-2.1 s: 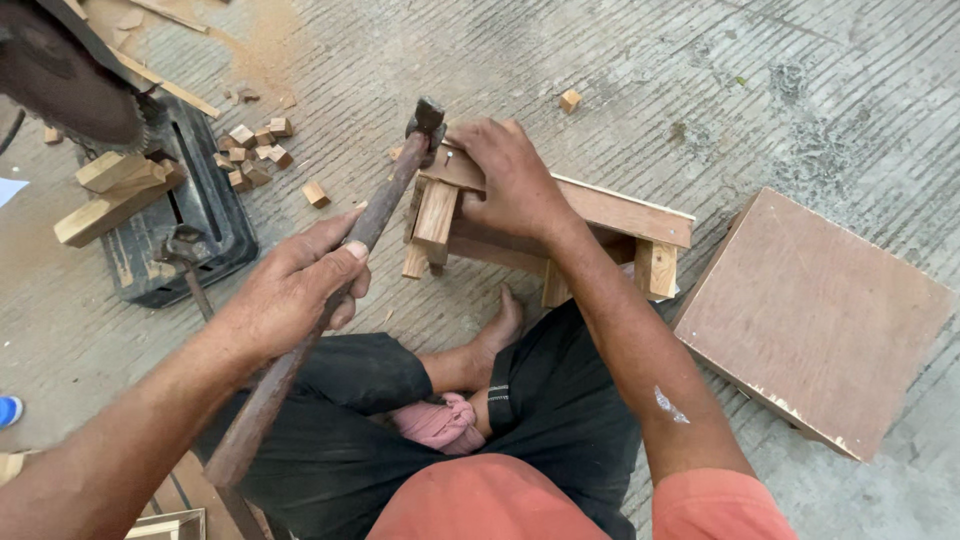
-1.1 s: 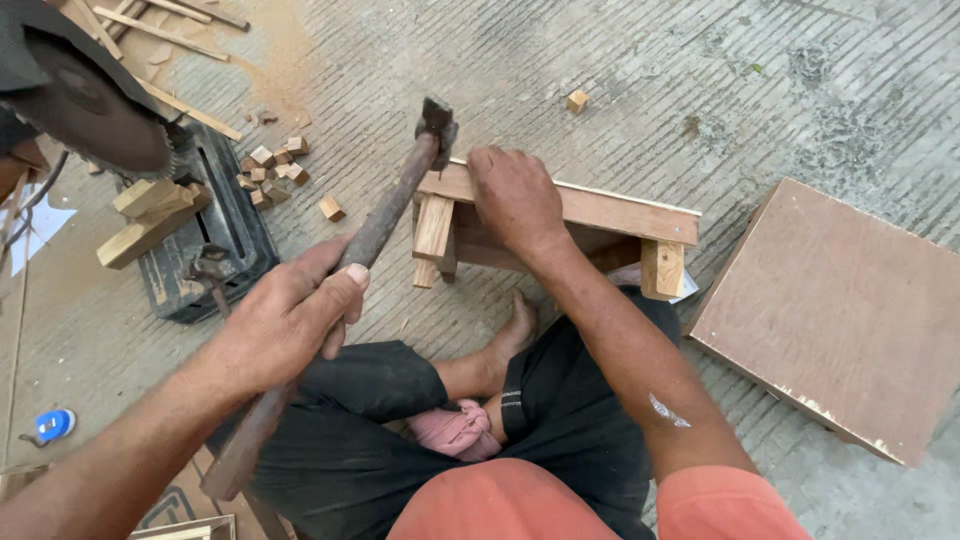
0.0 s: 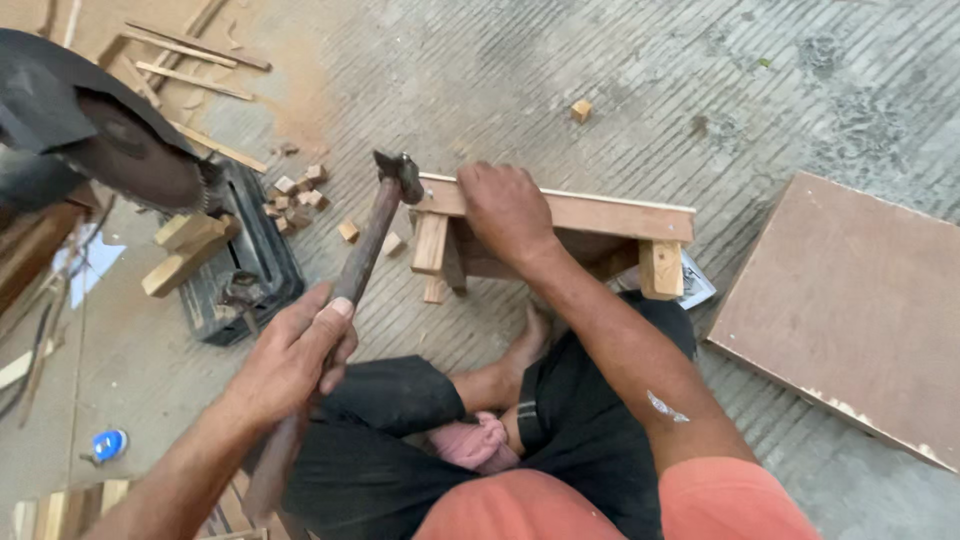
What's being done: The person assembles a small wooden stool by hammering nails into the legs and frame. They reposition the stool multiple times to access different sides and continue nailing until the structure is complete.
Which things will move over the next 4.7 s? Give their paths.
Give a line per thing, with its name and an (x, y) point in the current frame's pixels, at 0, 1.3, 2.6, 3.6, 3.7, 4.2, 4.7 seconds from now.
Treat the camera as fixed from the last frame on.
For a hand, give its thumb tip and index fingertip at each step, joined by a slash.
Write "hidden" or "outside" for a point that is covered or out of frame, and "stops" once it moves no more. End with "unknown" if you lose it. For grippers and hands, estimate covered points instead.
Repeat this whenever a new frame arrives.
hammer with wooden handle: (339, 307) (154, 476) (206, 250) (420, 341) (454, 323) stops
partly assembled wooden stool: (552, 240) (539, 234) (547, 244) (487, 256) (495, 248) (494, 243) (464, 182)
dark wooden support stick: (453, 267) (453, 267) (453, 267) (453, 267) (447, 275) (463, 238) (463, 240)
left hand: (350, 304)/(363, 292) (275, 360)/(293, 327) (219, 310)/(274, 251) (420, 319)/(411, 295) (449, 304)/(420, 274) (453, 261)/(420, 236) (455, 269)/(419, 239)
right hand: (474, 188)/(476, 183) (462, 201)/(460, 193) (466, 211)/(464, 202) (454, 251)/(432, 196) (452, 257)/(420, 188) (471, 217)/(459, 168) (535, 130)/(546, 84)

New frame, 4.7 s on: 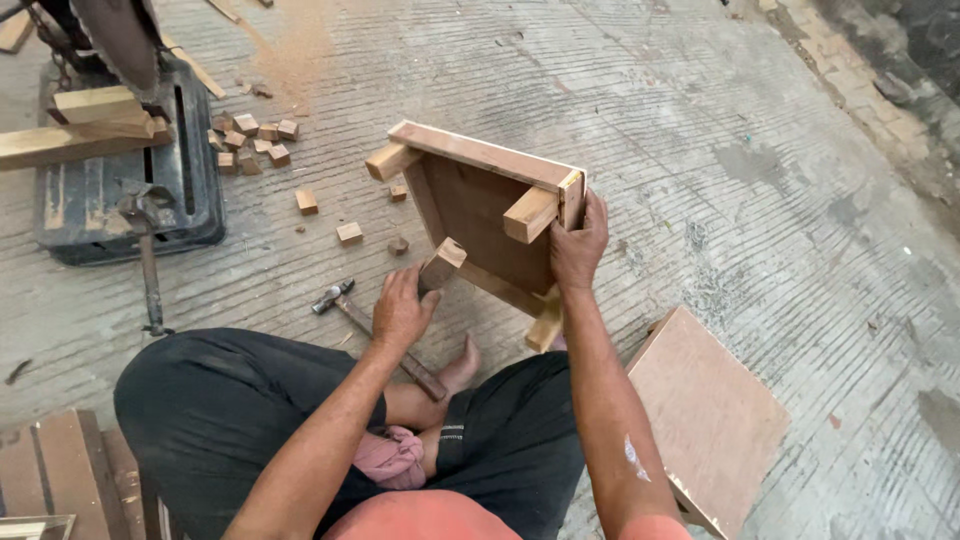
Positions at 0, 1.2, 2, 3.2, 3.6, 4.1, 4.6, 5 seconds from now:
partly assembled wooden stool: (483, 225) (445, 217) (446, 225) (510, 221) (528, 216) (510, 209) (483, 199) (475, 186)
dark wooden support stick: (438, 267) (480, 289) (501, 288) stops
small steel nail: hidden hidden hidden hidden hidden hidden (638, 246) (584, 185)
left hand: (444, 290)/(423, 253) (509, 276)/(486, 265) (471, 225)/(482, 196) (512, 212)/(540, 187) (530, 204)/(555, 188) (544, 208)/(574, 186) (532, 190)/(568, 177) (533, 180)/(567, 167)
right hand: (555, 213)/(579, 188) (509, 236)/(529, 212) (494, 250)/(531, 228) (630, 356)/(622, 353) (631, 347)/(631, 350) (644, 339)/(640, 339) (633, 245)/(631, 239) (591, 194)/(586, 181)

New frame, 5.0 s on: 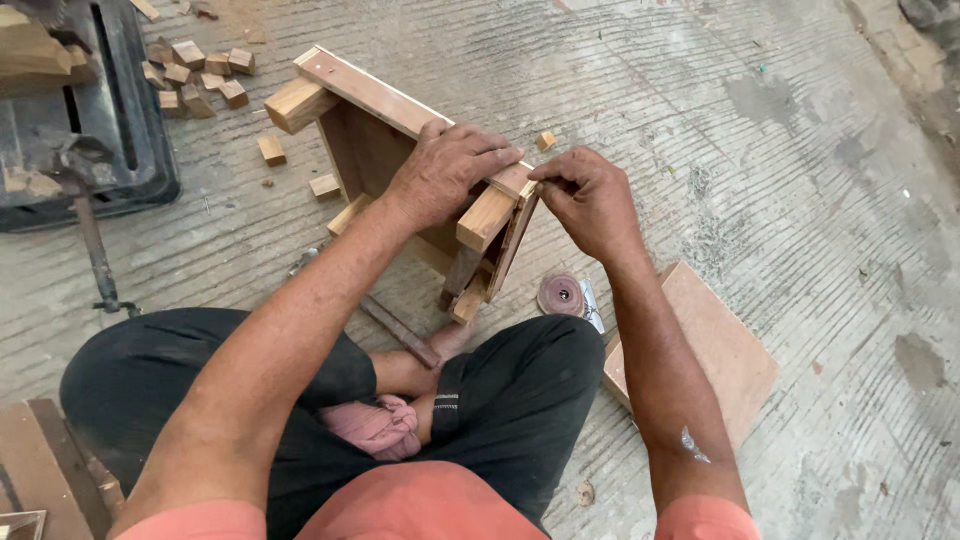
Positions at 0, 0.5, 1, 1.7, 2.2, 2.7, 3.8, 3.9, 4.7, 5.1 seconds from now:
hammer with wooden handle: (375, 312) (375, 312) (375, 312) (375, 312) (359, 299) (346, 302) (407, 188) (435, 158) (367, 240) (370, 238)
partly assembled wooden stool: (413, 177) (405, 162) (403, 157) (395, 164) (401, 172) (421, 192) (434, 195) (434, 194) (418, 193) (413, 186)
small steel nail: (533, 179) (521, 144) (520, 146) (507, 153) (510, 160) (513, 165) stops
left hand: (479, 169)/(516, 154) (481, 154)/(515, 141) (482, 148)/(513, 135) (474, 159)/(504, 140) (374, 276)/(334, 248) (362, 281)/(344, 265) (486, 147)/(490, 143) (503, 117)/(511, 112) (412, 221)/(424, 198) (412, 218)/(421, 184)
right hand: (541, 190)/(535, 175) (527, 152)/(527, 139) (523, 153)/(523, 134) (512, 163)/(511, 137) (512, 167)/(521, 144) (512, 164)/(522, 142) (513, 177)/(524, 142) (513, 176)/(523, 138) (523, 202)/(529, 161) (503, 212)/(505, 199)

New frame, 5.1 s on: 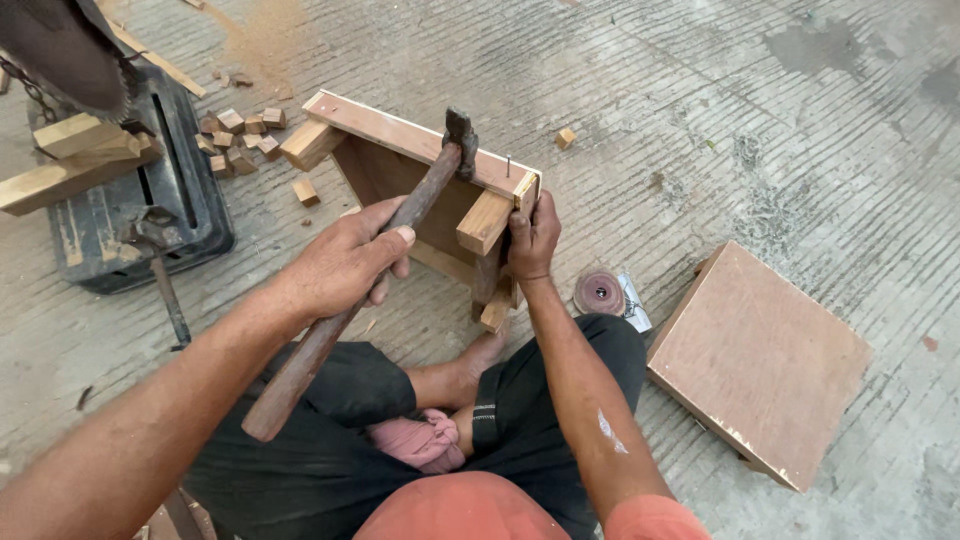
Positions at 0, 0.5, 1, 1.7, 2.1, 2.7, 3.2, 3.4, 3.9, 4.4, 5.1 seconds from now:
hammer with wooden handle: (378, 262) (418, 191) (594, 197) (772, 139) (560, 226) (535, 220) (551, 208) (555, 204) stops
partly assembled wooden stool: (423, 202) (434, 199) (454, 203) (476, 215) (466, 206) (454, 200) (460, 208) (462, 207) (497, 221) stops
left hand: (407, 237)/(418, 200) (431, 190)/(455, 152) (545, 199)/(558, 172) (482, 159)/(515, 103) (523, 233)/(500, 202) (506, 234)/(486, 192) (500, 231)/(484, 183) (500, 225)/(481, 186) (497, 229)/(482, 187) (506, 228)/(484, 184) (501, 228)/(477, 189)
right hand: (517, 215)/(522, 200) (537, 219)/(533, 199) (566, 253)/(559, 218) (574, 254)/(567, 216) (561, 256)/(564, 215) (523, 236)/(535, 203) (510, 259)/(528, 209) (512, 285)/(532, 232) (665, 320)/(659, 315) (661, 323)/(661, 317) (672, 303)/(659, 299)

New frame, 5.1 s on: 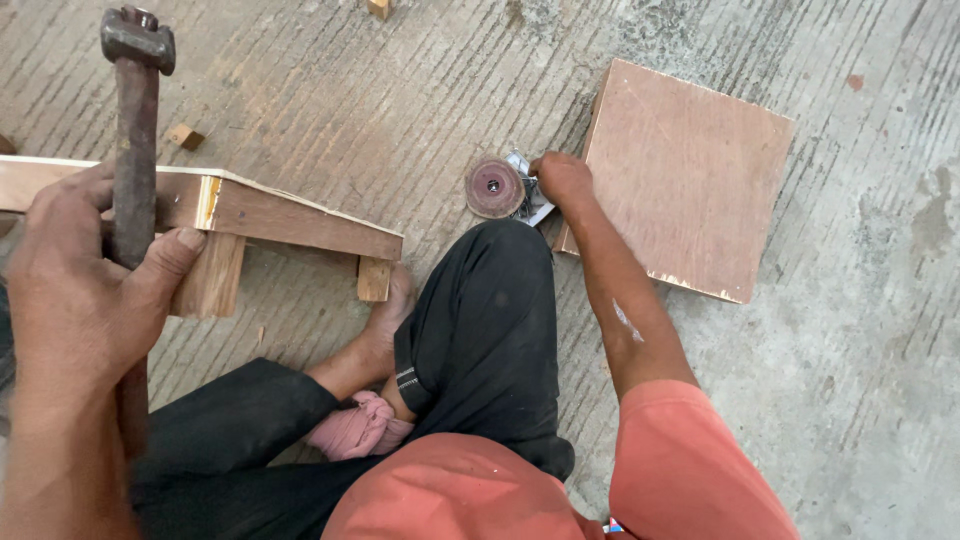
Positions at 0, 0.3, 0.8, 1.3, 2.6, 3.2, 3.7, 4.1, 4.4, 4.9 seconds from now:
hammer with wooden handle: (132, 225) (138, 235) (141, 245) (141, 272) (119, 266) (103, 276) outside outside outside (12, 433)
partly assembled wooden stool: (187, 228) (188, 241) (174, 249) (91, 297) (27, 302) (21, 304) (92, 278) (105, 268) (110, 274) (113, 272)
small steel nail: hidden hidden (535, 161) (290, 184) (212, 166) (202, 167) (199, 171) (213, 170) (202, 163) (213, 153)
left hand: (200, 237)/(129, 204) (208, 246)/(133, 212) (205, 253)/(140, 209) (195, 269)/(117, 211) (159, 261)/(79, 196) (133, 271)/(92, 217) outside outside outside (25, 399)/(9, 328)
right hand: (540, 171)/(527, 172) (533, 186)/(529, 184) (540, 151)/(540, 151) (281, 195)/(276, 185) (187, 183)/(176, 170) (186, 189)/(168, 174) (181, 194)/(123, 112) (195, 184)/(126, 113) (197, 183)/(124, 116) (199, 173)/(150, 94)

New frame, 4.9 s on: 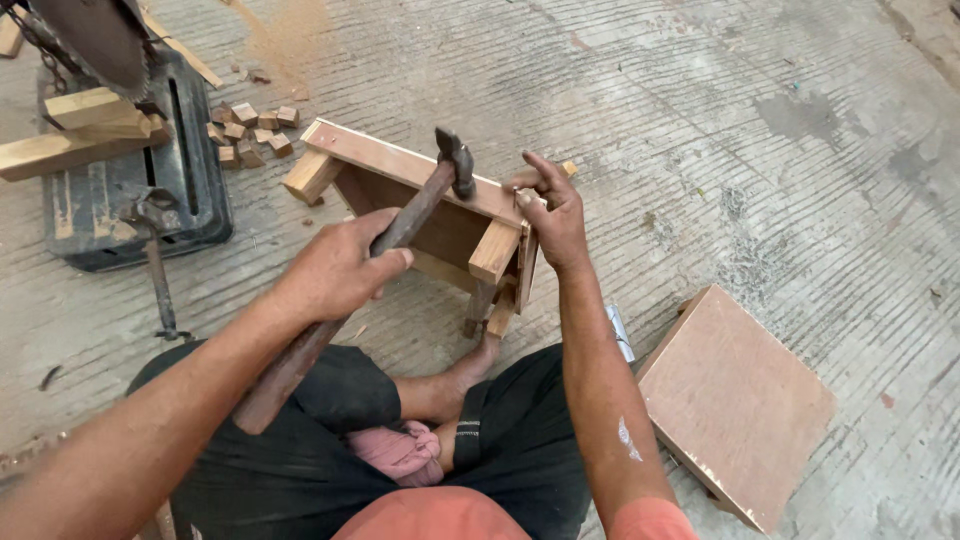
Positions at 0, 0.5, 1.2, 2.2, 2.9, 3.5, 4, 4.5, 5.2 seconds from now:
hammer with wooden handle: (367, 270) (374, 278) (446, 294) (575, 263) (541, 148) (515, 318) (544, 324) (510, 316) (488, 137)
partly assembled wooden stool: (423, 222) (424, 221) (464, 243) (487, 262) (478, 255) (479, 249) (483, 244) (480, 247) (481, 255)
small steel nail: (516, 195) (575, 258) stops
left hand: (409, 255)/(406, 216) (408, 271)/(404, 223) (487, 290)/(489, 241) (610, 242)/(599, 263) (579, 224)/(554, 225) (550, 322)/(532, 298) (582, 302)/(565, 258) (542, 302)/(522, 260) (444, 225)/(451, 240)
right hand: (522, 200)/(528, 153) (524, 218)/(533, 190) (583, 258)/(591, 228) (594, 299)/(589, 254) (591, 293)/(587, 253) (595, 297)/(590, 256) (597, 296)/(593, 257) (594, 296)/(590, 256) (588, 296)/(586, 256)

